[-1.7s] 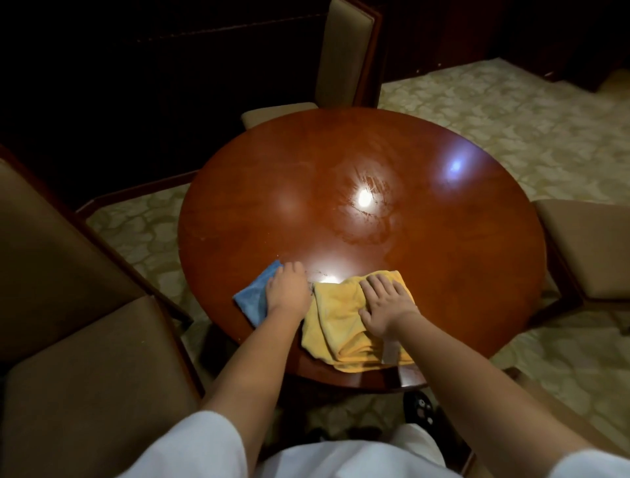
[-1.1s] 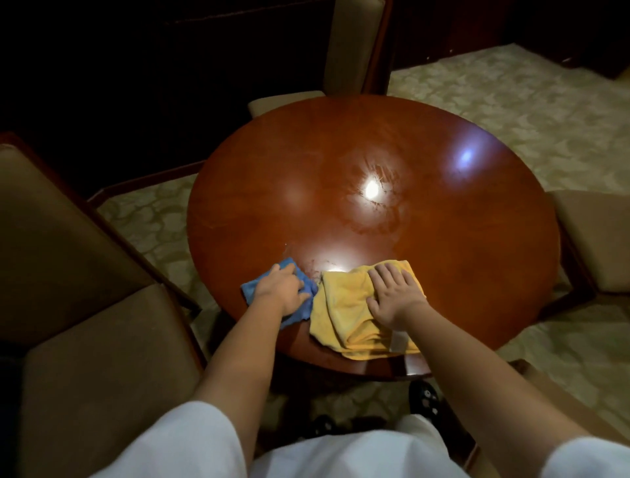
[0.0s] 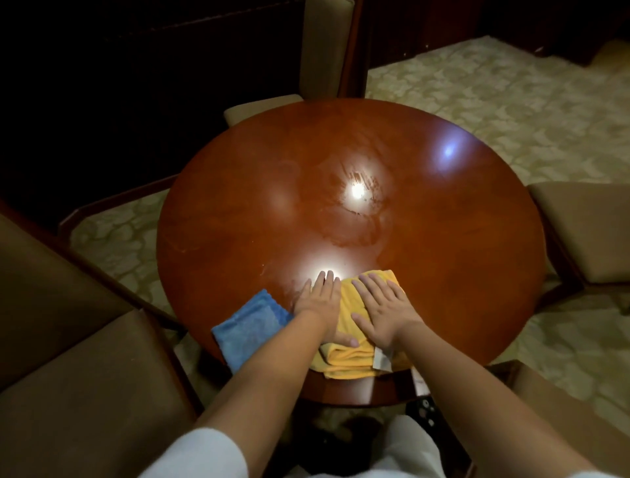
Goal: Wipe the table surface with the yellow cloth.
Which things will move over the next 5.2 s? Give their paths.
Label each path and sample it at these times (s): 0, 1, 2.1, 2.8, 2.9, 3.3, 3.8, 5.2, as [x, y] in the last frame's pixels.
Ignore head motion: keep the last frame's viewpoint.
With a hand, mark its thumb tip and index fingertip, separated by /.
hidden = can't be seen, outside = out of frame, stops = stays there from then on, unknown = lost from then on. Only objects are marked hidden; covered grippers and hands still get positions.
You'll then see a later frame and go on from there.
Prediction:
yellow cloth: [352, 323] [365, 328] [393, 348] [400, 306] [401, 297] [407, 255] [418, 300] [483, 235]
left hand: [359, 339]/[336, 272] [377, 345]/[354, 275] [390, 323]/[386, 313] [390, 269]/[383, 272] [392, 261]/[385, 264] [407, 226]/[401, 227] [411, 275]/[407, 277] [483, 210]/[477, 212]
right hand: [355, 313]/[355, 275] [375, 321]/[370, 283] [403, 329]/[405, 316] [409, 288]/[411, 275] [412, 281]/[413, 269] [422, 240]/[424, 231] [432, 285]/[433, 273] [502, 221]/[500, 215]

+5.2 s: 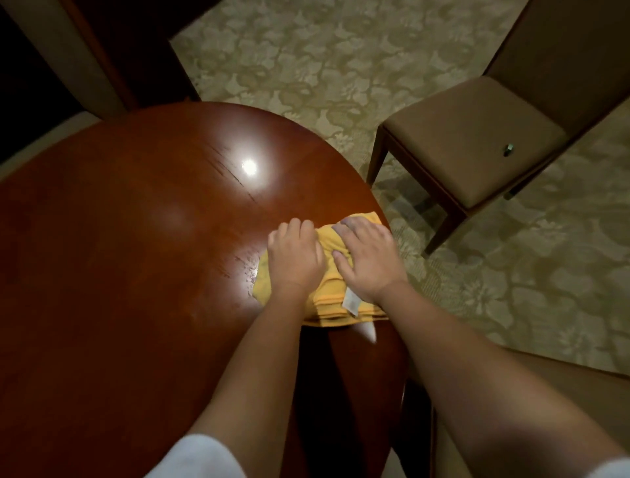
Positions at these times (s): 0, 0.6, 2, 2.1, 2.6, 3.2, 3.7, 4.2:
yellow cloth: [325, 272] [344, 396] [353, 365] [347, 395] [344, 364] [343, 244] [341, 273] [332, 278]
left hand: [311, 242]/[307, 242] [333, 360]/[330, 358] [343, 324]/[336, 330] [339, 353]/[332, 358] [329, 326]/[328, 327] [324, 222]/[319, 222] [319, 247]/[315, 253] [312, 248]/[310, 255]
right hand: [336, 249]/[338, 229] [362, 374]/[366, 343] [367, 344]/[374, 318] [363, 373]/[369, 345] [358, 341]/[364, 315] [347, 223]/[347, 207] [348, 254]/[350, 236] [337, 255]/[338, 236]

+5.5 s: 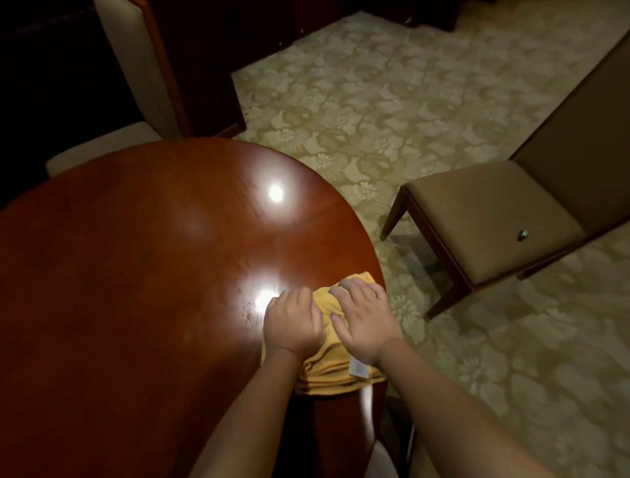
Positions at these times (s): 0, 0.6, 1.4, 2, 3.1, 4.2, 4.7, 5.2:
yellow cloth: [326, 336] [317, 247] [329, 365] [330, 281] [277, 376] [279, 330] [276, 306] [266, 250]
left hand: [309, 304]/[306, 312] [301, 222]/[297, 228] [313, 333]/[308, 339] [313, 255]/[308, 261] [252, 344]/[251, 346] [252, 307]/[249, 314] [251, 278]/[249, 286] [240, 229]/[239, 238]
right hand: [332, 314]/[335, 297] [320, 229]/[321, 216] [337, 344]/[341, 323] [334, 260]/[334, 244] [278, 351]/[280, 328] [278, 309]/[280, 291] [275, 282]/[277, 267] [263, 229]/[264, 219]

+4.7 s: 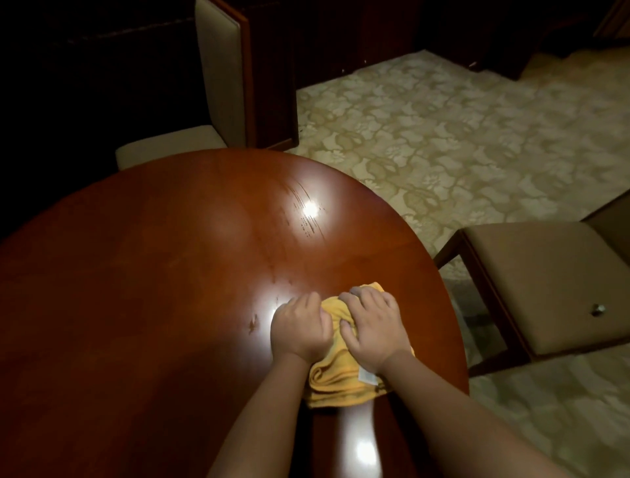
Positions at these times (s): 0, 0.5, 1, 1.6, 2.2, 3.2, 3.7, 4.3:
yellow cloth: [340, 347] [332, 280] [345, 364] [337, 251] [380, 314] [386, 265] [386, 259] [397, 283]
left hand: [319, 311]/[313, 318] [311, 254]/[306, 262] [323, 328]/[318, 335] [317, 225]/[313, 232] [359, 289]/[352, 297] [364, 241]/[359, 249] [365, 236]/[358, 245] [380, 253]/[373, 260]
right hand: [342, 319]/[343, 301] [333, 257]/[332, 246] [348, 337]/[349, 316] [336, 228]/[334, 218] [379, 293]/[373, 277] [382, 245]/[377, 233] [384, 242]/[379, 229] [398, 261]/[393, 248]

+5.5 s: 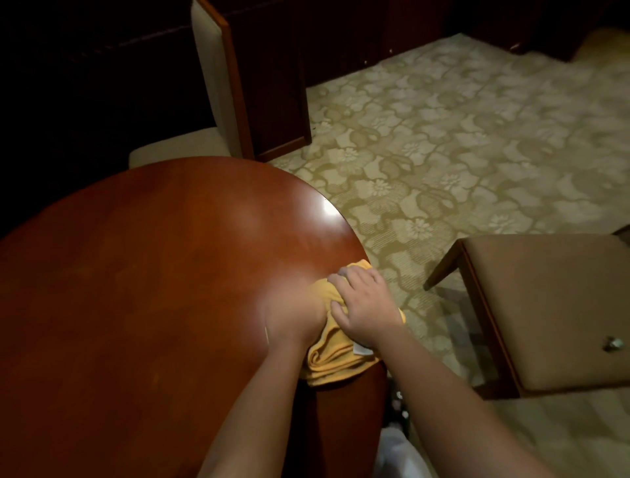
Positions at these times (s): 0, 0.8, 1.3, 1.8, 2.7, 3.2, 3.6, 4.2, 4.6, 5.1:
yellow cloth: [332, 325] [312, 249] [274, 202] [232, 177] [183, 175] [159, 178] [143, 182] [178, 170] [238, 168] [211, 198]
left hand: [308, 299]/[303, 306] [287, 230]/[285, 242] [249, 187]/[250, 200] [204, 167]/[209, 179] [155, 177]/[163, 185] [131, 182]/[141, 190] [120, 189]/[129, 195] [162, 174]/[171, 179] [229, 173]/[236, 178] [202, 209]/[211, 213]
right hand: [333, 304]/[333, 285] [306, 232]/[300, 222] [265, 188]/[259, 184] [215, 165]/[209, 164] [164, 170]/[153, 178] [139, 176]/[130, 185] [122, 183]/[111, 194] [159, 174]/[150, 187] [223, 171]/[213, 186] [192, 204]/[184, 223]

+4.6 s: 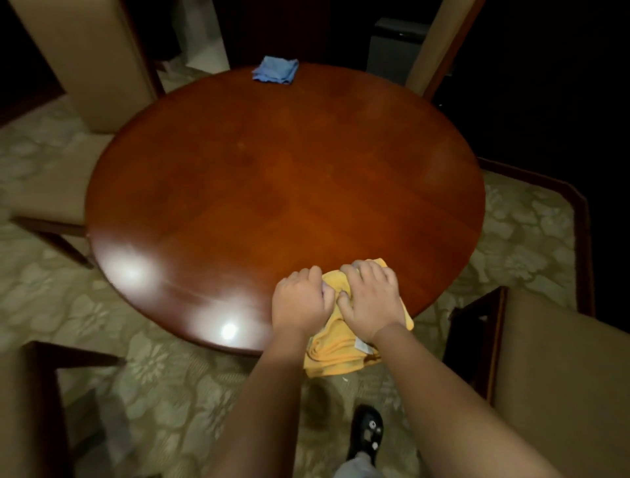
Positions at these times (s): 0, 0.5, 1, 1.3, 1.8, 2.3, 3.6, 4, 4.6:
yellow cloth: [339, 319] [328, 258] [335, 292] [381, 314] [427, 251] [448, 224] [449, 148] [450, 158] [436, 132]
left hand: [320, 283]/[315, 291] [303, 227]/[301, 237] [313, 260]/[310, 267] [374, 274]/[370, 284] [427, 211]/[419, 220] [449, 192]/[439, 202] [440, 120]/[432, 129] [434, 134]/[428, 142] [428, 103]/[418, 114]
right hand: [343, 291]/[345, 276] [326, 230]/[327, 222] [338, 267]/[339, 254] [393, 291]/[396, 279] [442, 231]/[442, 224] [462, 209]/[461, 203] [456, 129]/[457, 130] [460, 131]/[457, 140] [449, 104]/[444, 117]

